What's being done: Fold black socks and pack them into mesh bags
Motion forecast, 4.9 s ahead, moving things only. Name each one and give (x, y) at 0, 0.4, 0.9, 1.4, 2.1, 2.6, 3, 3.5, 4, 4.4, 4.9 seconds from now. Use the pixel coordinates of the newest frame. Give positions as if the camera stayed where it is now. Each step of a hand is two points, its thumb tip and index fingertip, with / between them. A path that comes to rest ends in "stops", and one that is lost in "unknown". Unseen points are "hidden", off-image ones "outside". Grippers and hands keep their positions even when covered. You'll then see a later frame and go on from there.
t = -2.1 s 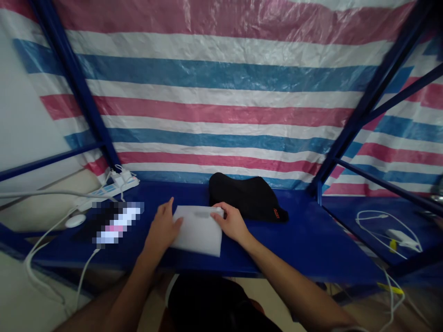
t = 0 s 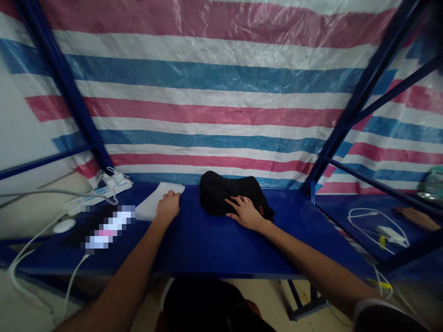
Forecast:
pile of black socks: (233, 195) (225, 189) stops
black sock pair: hidden hidden (221, 202) (222, 201) (218, 237) (220, 233) (221, 230) (222, 231) (222, 234) stops
left hand: (175, 203)/(180, 196) (206, 195)/(207, 180) (203, 199)/(205, 187) (199, 196)/(204, 191) (198, 271)/(213, 263) (199, 262)/(203, 248) (208, 259)/(215, 247) (208, 253)/(218, 244) (218, 271)/(229, 255) (200, 268)/(209, 261) (201, 269)/(215, 258)
right hand: (227, 215)/(225, 200) (213, 205)/(214, 192) (243, 209)/(238, 203) (246, 203)/(242, 202) (256, 263)/(248, 256) (218, 256)/(210, 252) (216, 248)/(213, 249) (221, 253)/(223, 256) (215, 297)/(207, 290) (219, 294)/(209, 280) (221, 301)/(214, 295)

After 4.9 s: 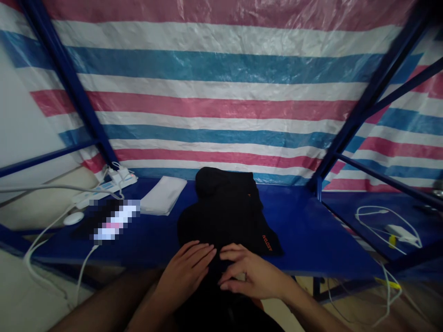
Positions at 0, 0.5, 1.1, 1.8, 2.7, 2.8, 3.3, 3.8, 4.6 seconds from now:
black sock pair: (226, 230) (225, 229) (225, 229) (225, 231) (226, 229) (223, 227) (221, 228) (205, 246) (206, 248)
left hand: (205, 262)/(218, 252) (209, 265)/(220, 250) (211, 263)/(222, 251) (210, 264)/(227, 253) (199, 220)/(200, 220) (202, 212)/(202, 212) (201, 215)/(197, 213) (190, 237)/(188, 228) (193, 264)/(201, 248)
right hand: (224, 294)/(217, 289) (220, 302)/(216, 292) (225, 291)/(219, 302) (245, 262)/(236, 268) (258, 218)/(264, 226) (254, 213)/(256, 219) (250, 212)/(256, 212) (216, 235)/(213, 218) (209, 261)/(190, 240)

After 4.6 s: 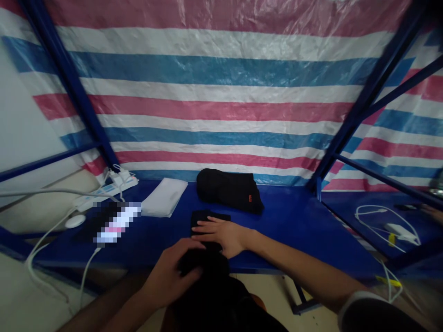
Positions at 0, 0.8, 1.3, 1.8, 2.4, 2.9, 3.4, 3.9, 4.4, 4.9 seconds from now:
black sock pair: (209, 249) (209, 234) (216, 224) (216, 223) (215, 220) (220, 229) (216, 225) (217, 220) (224, 202) (222, 205)
white mesh bag: hidden hidden hidden hidden hidden hidden hidden (163, 194) (215, 161) (229, 189)
left hand: (197, 265)/(205, 249) (212, 221)/(207, 218) (210, 238)/(214, 231) (215, 229)/(214, 225) (212, 231)/(214, 223) (215, 224)/(217, 225) (204, 209)/(205, 209) (165, 201)/(167, 196) (208, 183)/(213, 181) (215, 194)/(214, 188)
right hand: (212, 262)/(193, 241) (220, 224)/(221, 212) (234, 232)/(232, 232) (229, 231)/(223, 229) (221, 223)/(220, 219) (225, 221)/(223, 221) (213, 231)/(219, 219) (219, 229)/(215, 207) (224, 211)/(230, 180) (222, 215)/(219, 190)

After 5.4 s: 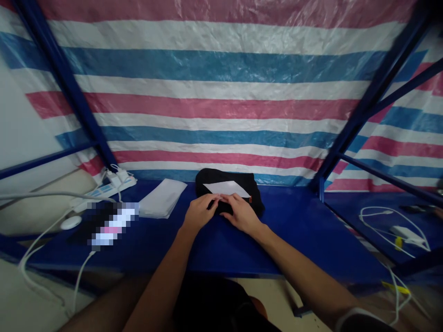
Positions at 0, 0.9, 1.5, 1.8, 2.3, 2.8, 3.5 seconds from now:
black sock pair: (223, 207) (230, 200) (228, 210) (231, 203) (226, 198) (216, 197) (217, 202)
white mesh bag: (226, 189) (216, 187) (212, 185) (217, 180) (220, 198) (214, 199) (217, 202)
left hand: (217, 201)/(221, 198) (218, 200)/(220, 199) (205, 198)/(212, 184) (216, 202)/(227, 187) (217, 193)/(201, 175) (218, 192)/(215, 188) (207, 186)/(211, 188)
right hand: (222, 214)/(218, 195) (240, 202)/(237, 186) (235, 214)/(230, 189) (235, 194)/(247, 192) (233, 201)/(243, 199) (230, 201)/(231, 197) (230, 206)/(237, 214)

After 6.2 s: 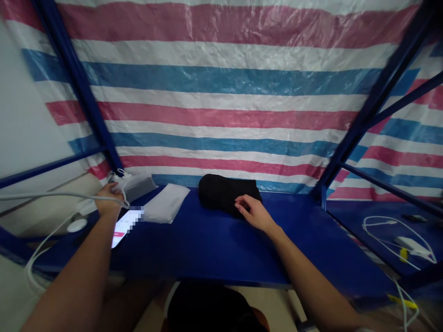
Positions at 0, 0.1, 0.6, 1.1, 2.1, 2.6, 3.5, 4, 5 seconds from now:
black sock pair: hidden hidden hidden (224, 200) (231, 204) (230, 202) (230, 204) (230, 204) (229, 225)
right hand: (237, 205)/(235, 202) (238, 206)/(237, 202) (249, 213)/(245, 209) (224, 205)/(223, 197) (225, 221)/(223, 221) (225, 216)/(225, 217) (227, 231)/(222, 232) (229, 224)/(221, 228) (259, 249)/(252, 232)

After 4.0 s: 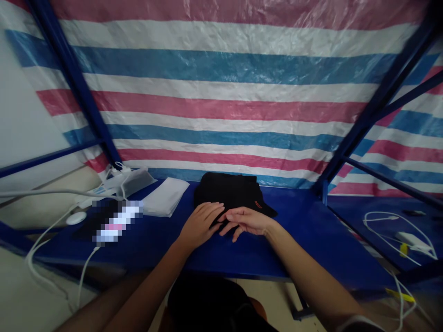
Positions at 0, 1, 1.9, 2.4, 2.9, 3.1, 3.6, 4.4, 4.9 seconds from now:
black sock pair: (229, 198) (228, 220) (225, 230) (214, 242) (208, 247) (211, 253) (218, 230) (225, 222) (221, 224)
left hand: (220, 222)/(225, 210) (210, 238)/(222, 234) (201, 215)/(203, 213) (198, 232)/(197, 224) (172, 275)/(195, 261) (186, 280)/(200, 264) (223, 214)/(217, 215) (213, 232)/(219, 224) (220, 231)/(220, 229)
right hand: (228, 218)/(220, 223) (258, 244)/(251, 227) (252, 212)/(251, 208) (232, 229)/(230, 216) (219, 244)/(215, 220) (210, 259)/(203, 230) (233, 206)/(232, 212) (244, 230)/(238, 226) (236, 233)/(229, 226)

